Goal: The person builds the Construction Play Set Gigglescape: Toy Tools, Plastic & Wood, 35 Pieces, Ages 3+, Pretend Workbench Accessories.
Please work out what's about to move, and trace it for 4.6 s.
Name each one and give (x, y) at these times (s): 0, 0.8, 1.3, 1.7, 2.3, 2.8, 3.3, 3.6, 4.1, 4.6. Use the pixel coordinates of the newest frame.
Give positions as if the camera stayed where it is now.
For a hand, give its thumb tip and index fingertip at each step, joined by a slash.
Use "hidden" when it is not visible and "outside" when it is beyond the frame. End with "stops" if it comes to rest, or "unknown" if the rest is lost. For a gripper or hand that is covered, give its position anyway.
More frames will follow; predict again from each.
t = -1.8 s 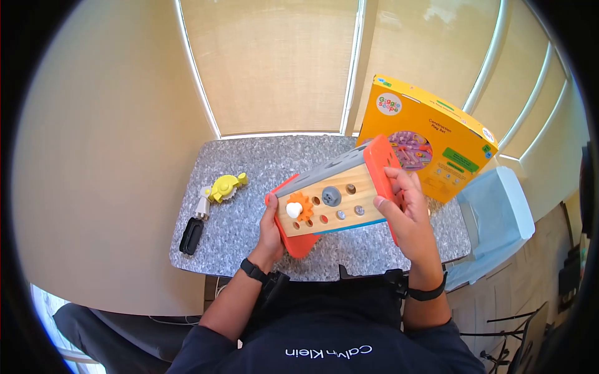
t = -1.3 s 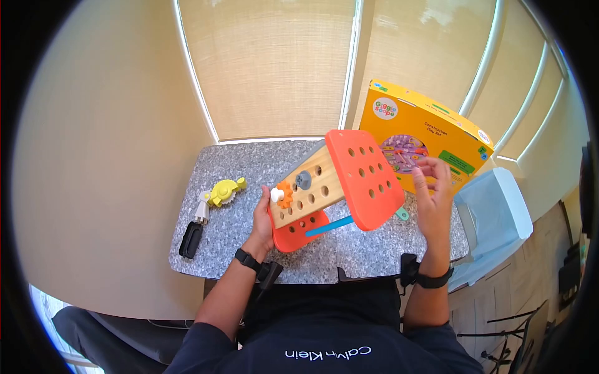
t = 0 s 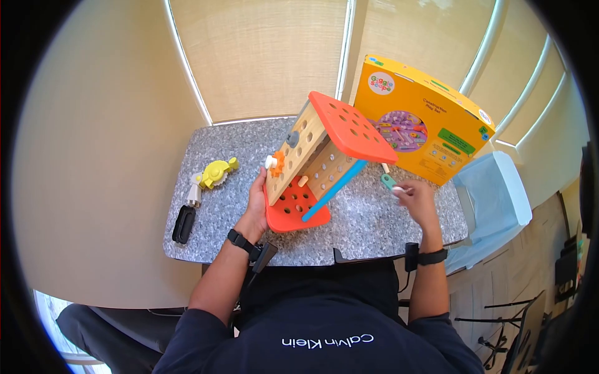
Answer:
small white toy nut: (397, 191) (313, 185) (305, 182) stops
right hand: (395, 192)/(397, 189) (316, 185)/(308, 175) (308, 179)/(306, 178) (311, 176)/(303, 174) (310, 178)/(308, 175) (310, 176)/(305, 173) (306, 168)/(306, 164) (307, 177)/(306, 175) stops

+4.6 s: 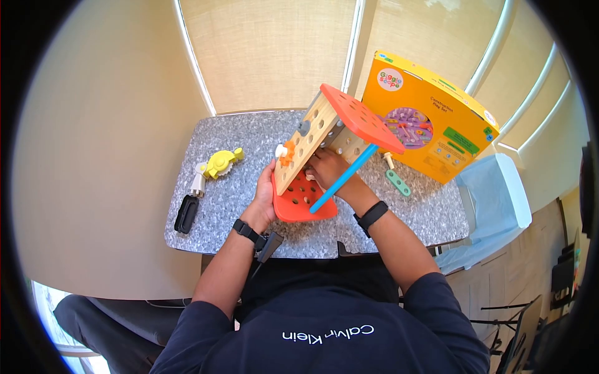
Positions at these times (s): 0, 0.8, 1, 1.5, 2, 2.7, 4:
right hand: (312, 170)/(311, 163) (311, 172)/(313, 167) (311, 173)/(312, 166) (311, 172)/(311, 166) (310, 170)/(309, 165) (308, 172)/(310, 166) (306, 188)/(309, 171)

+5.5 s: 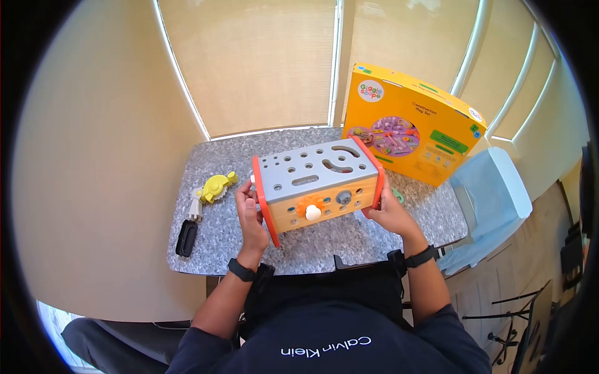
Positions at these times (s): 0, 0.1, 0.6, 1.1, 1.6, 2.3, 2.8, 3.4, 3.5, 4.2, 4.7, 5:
wooden toy workbench with red ends: (316, 184) (317, 188) (311, 197) stops
white toy bolt: (379, 169) (379, 169) (379, 169) (372, 167) (363, 165) (353, 180) (356, 181) (357, 176) (357, 176) (355, 178) stops
left hand: (250, 196)/(257, 178) (249, 195)/(255, 183) (250, 201)/(249, 197) (252, 202)/(248, 198) (252, 201)/(247, 193) (266, 179)/(269, 170) (260, 182)/(265, 170) stops
right hand: (364, 204)/(370, 170) (364, 205)/(369, 173) (384, 181)/(379, 164) (375, 164)/(370, 155) (359, 158)/(354, 150) (355, 175)/(359, 171) (347, 169)/(353, 165) (354, 167)/(357, 168) (353, 166)/(358, 167) (348, 167)/(355, 163) stops

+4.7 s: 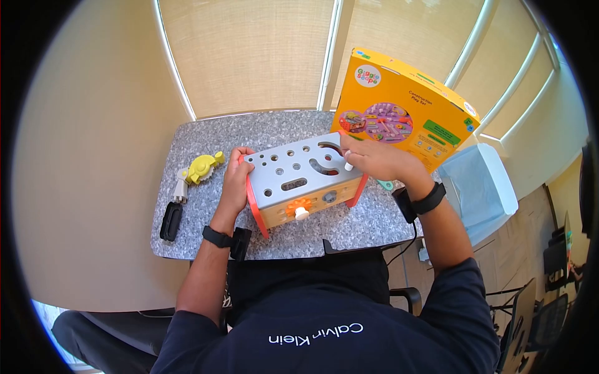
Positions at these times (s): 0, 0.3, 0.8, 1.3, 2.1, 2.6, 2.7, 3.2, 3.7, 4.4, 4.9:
teal three-hole strip: (385, 184) (385, 184) (385, 184) (385, 184) (385, 184) (385, 184) (385, 184) (385, 184) (385, 184) (399, 145) (266, 186)
left hand: (248, 162)/(253, 152) (249, 162)/(254, 152) (249, 162)/(253, 153) (249, 162)/(253, 153) (249, 162)/(253, 153) (249, 163)/(253, 153) (248, 163)/(252, 153) (249, 162)/(253, 152) (248, 163)/(252, 153) (248, 159)/(253, 153) (230, 153)/(247, 151)
right hand: (342, 152)/(349, 150) (341, 150)/(347, 146) (337, 149)/(352, 151) (357, 159)/(352, 151) (345, 154)/(357, 152) (347, 162)/(353, 155) (343, 158)/(356, 153) (349, 167)/(347, 153) (372, 145)/(381, 142) (399, 156)/(407, 147) (276, 198)/(274, 176)

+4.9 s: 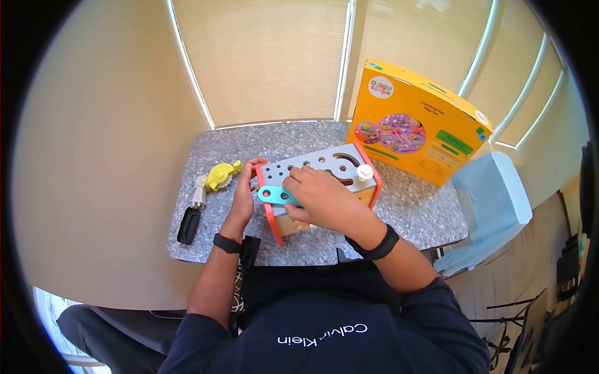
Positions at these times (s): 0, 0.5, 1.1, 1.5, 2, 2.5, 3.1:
yellow toy circular saw: (219, 177) (221, 176) (254, 131) (272, 154) (278, 170) (282, 167) (281, 167)
left hand: (248, 162)/(264, 161) (208, 187)/(208, 169) (266, 140)/(261, 119) (274, 158)/(275, 131) (252, 172)/(274, 140) (250, 177)/(271, 141) (198, 229)/(186, 215)
right hand: (291, 207)/(289, 186) (314, 184)/(319, 183) (316, 186)/(321, 182) (317, 187)/(320, 180) (328, 208)/(295, 179) (326, 220)/(295, 182) (331, 250)/(332, 250)

